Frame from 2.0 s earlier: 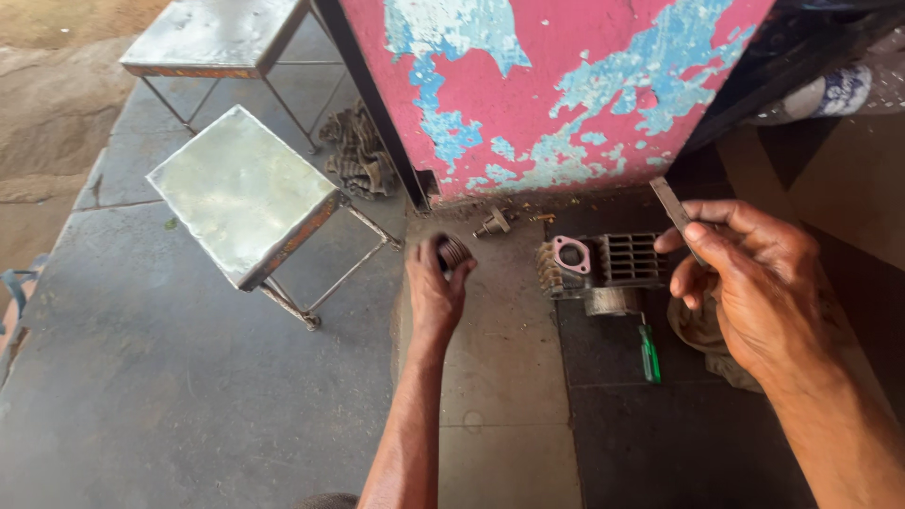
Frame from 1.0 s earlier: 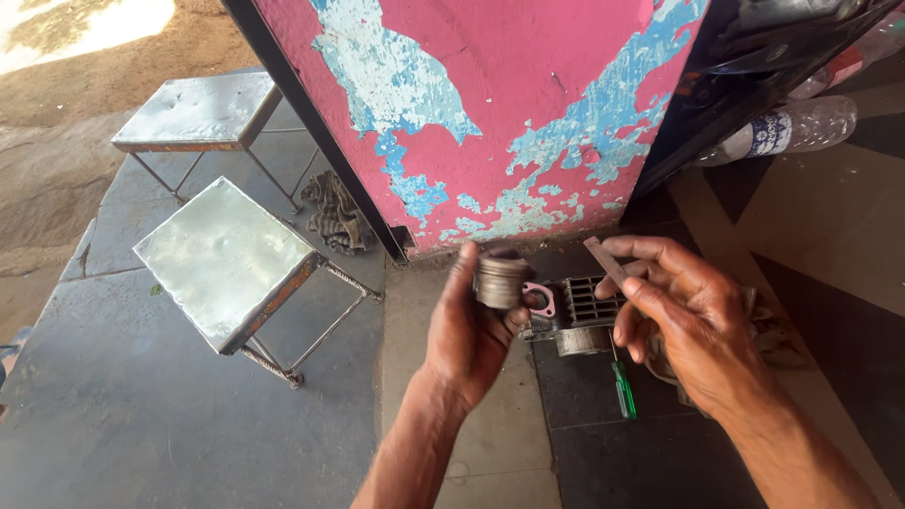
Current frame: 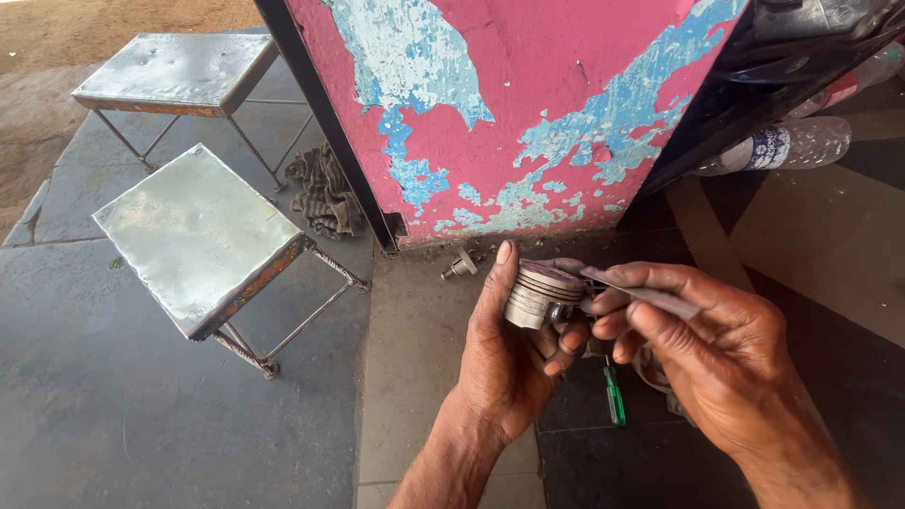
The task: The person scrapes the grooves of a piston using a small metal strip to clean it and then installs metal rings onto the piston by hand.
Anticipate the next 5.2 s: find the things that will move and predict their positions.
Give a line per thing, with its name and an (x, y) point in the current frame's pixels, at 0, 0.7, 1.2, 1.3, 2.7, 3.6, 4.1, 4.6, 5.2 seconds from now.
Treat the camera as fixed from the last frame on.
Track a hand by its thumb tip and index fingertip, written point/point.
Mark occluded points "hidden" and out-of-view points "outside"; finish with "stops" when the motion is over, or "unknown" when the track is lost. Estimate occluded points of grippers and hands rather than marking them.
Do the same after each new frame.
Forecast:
grooved metal piston: (543, 296) (569, 297) (576, 299) (574, 295) (570, 300) (565, 268) (566, 277) (493, 285) (461, 294)
flat metal strip: (641, 293) (658, 280) (698, 269) (680, 273) (657, 275) (632, 252) (632, 245) (589, 272) hidden
finned engine cylinder block: (594, 339) (594, 339) (594, 339) (594, 339) (594, 339) (594, 339) (594, 339) (594, 339) (531, 271)
left hand: (496, 245)/(575, 270) (525, 255)/(574, 258) (538, 266)/(561, 255) (536, 267)/(562, 251) (554, 287)/(557, 261) (563, 255)/(554, 242) (545, 261)/(548, 251) (486, 254)/(497, 257) (449, 263)/(459, 293)
right hand: (644, 313)/(621, 273) (664, 277)/(643, 278) (685, 271)/(682, 262) (670, 277)/(668, 267) (636, 286)/(647, 279) (612, 262)/(623, 263) (614, 249)/(619, 246) (577, 279)/(582, 278) (538, 269)/(542, 269)

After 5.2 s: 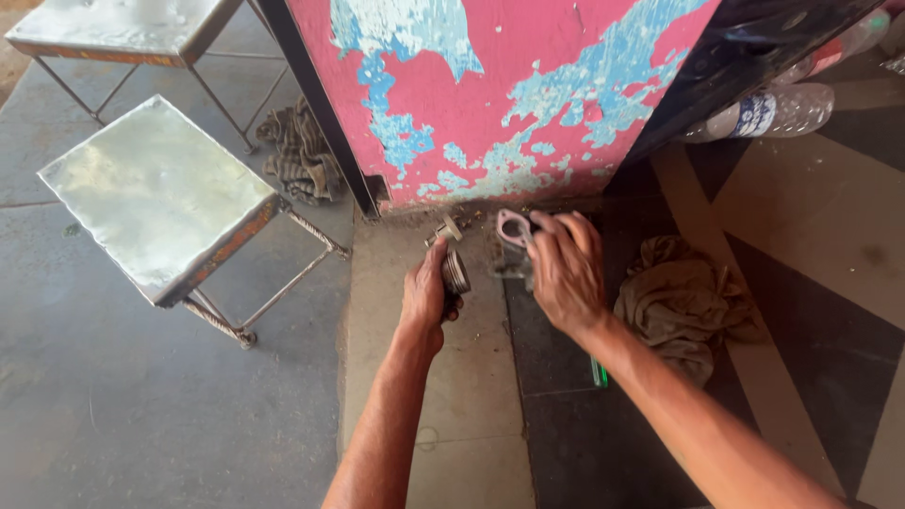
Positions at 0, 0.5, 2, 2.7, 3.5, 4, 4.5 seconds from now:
grooved metal piston: (452, 271) (483, 305) (452, 273) (499, 314) (505, 315) (497, 311) (497, 305)
flat metal strip: hidden hidden (568, 293) (560, 311) (544, 291) (545, 287) (547, 280)
finned engine cylinder block: (529, 246) (514, 224) (525, 211) stops
left hand: (440, 240)/(450, 271) (476, 273)/(477, 296) (484, 289)/(464, 266) (507, 339)/(490, 301) (510, 336)/(500, 296) (508, 329)/(499, 286) (515, 324)/(473, 276)
right hand: (532, 245)/(536, 245) (535, 218)/(540, 215) (548, 302)/(554, 298) (555, 307)/(555, 311) (535, 293)/(538, 286) (533, 295)/(543, 268) (538, 286)/(553, 255)

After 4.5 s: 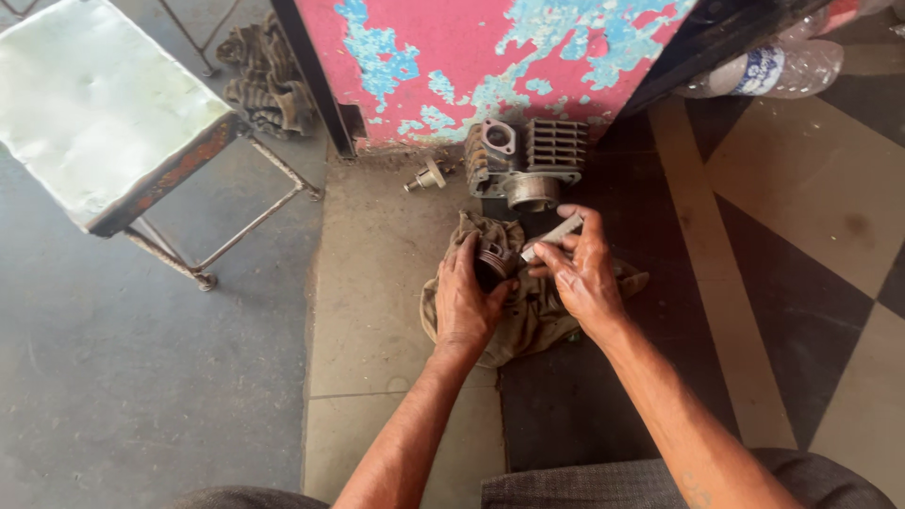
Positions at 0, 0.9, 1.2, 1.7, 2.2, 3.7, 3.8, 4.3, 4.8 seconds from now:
flat metal strip: (552, 238) (537, 235) (537, 236) (536, 235) (532, 238) (539, 238) (541, 237) (534, 234) (530, 234)
left hand: (513, 283)/(471, 229) (506, 292)/(485, 234) stops
right hand: (541, 244)/(559, 211) (527, 243)/(538, 212) (526, 248)/(532, 219) (523, 245)/(531, 219) (524, 247)/(531, 220) (525, 248)/(539, 221) (529, 248)/(542, 219) (525, 240)/(533, 218) (524, 244)/(529, 215)

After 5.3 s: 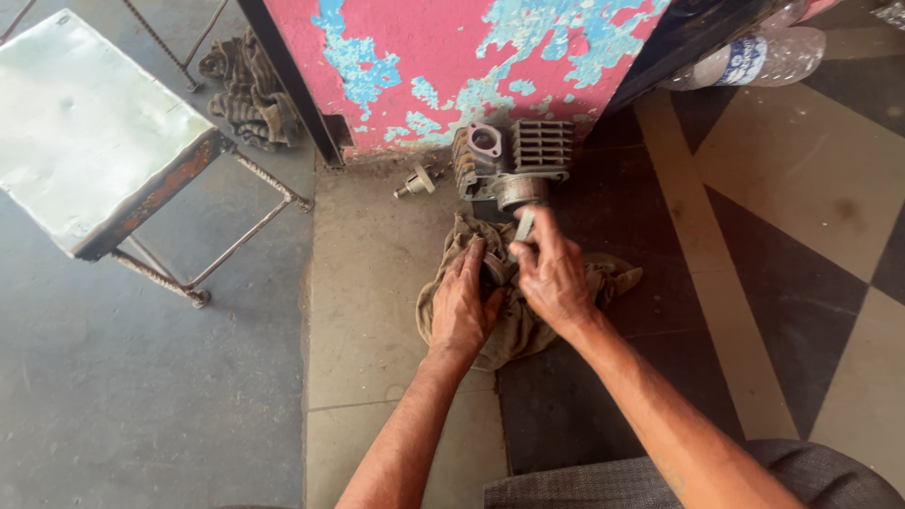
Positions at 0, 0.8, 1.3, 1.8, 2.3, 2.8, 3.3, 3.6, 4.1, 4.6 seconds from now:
flat metal strip: (522, 232) (524, 233) (524, 233) (531, 234) (529, 234) (534, 233) (535, 237) (544, 229) (524, 230) (523, 232)
right hand: (513, 244)/(518, 216) (513, 246)/(517, 214) (518, 246)/(525, 211) (519, 248)/(529, 211) (516, 248)/(525, 210) (522, 245)/(533, 210) (522, 241)/(533, 209) (532, 232)/(545, 217) (515, 237)/(525, 219) (513, 237)/(524, 223)

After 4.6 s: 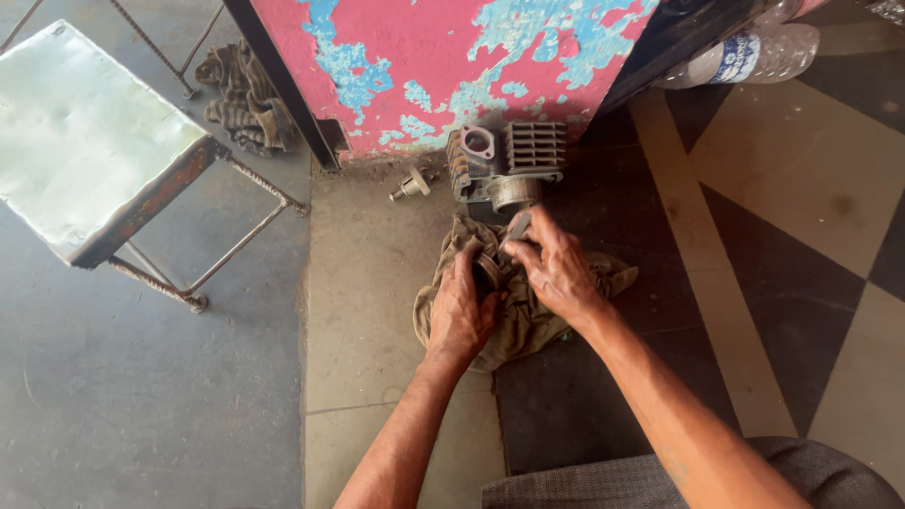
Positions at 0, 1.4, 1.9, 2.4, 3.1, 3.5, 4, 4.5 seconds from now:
right hand: (505, 240)/(516, 226) (507, 242)/(521, 231) (510, 244)/(519, 234) (505, 247)/(523, 243) (507, 247)/(523, 242) (503, 235)/(511, 232) stops

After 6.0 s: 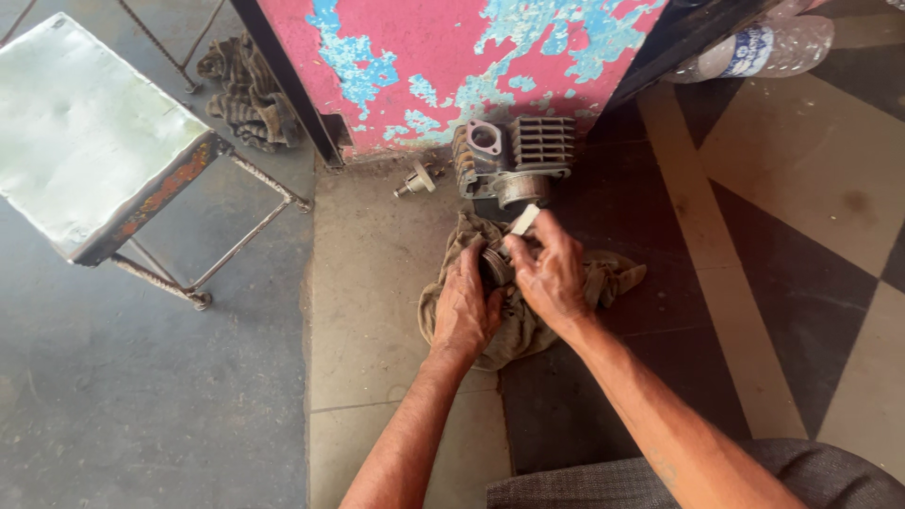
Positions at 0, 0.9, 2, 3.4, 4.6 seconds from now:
left hand: (497, 293)/(479, 238) (508, 289)/(478, 237) (505, 288)/(475, 237) (503, 289)/(477, 237) (505, 271)/(487, 228)
right hand: (508, 235)/(520, 237) (499, 237)/(503, 229) (503, 246)/(504, 240) (495, 246)/(498, 241) (515, 244)/(512, 233)

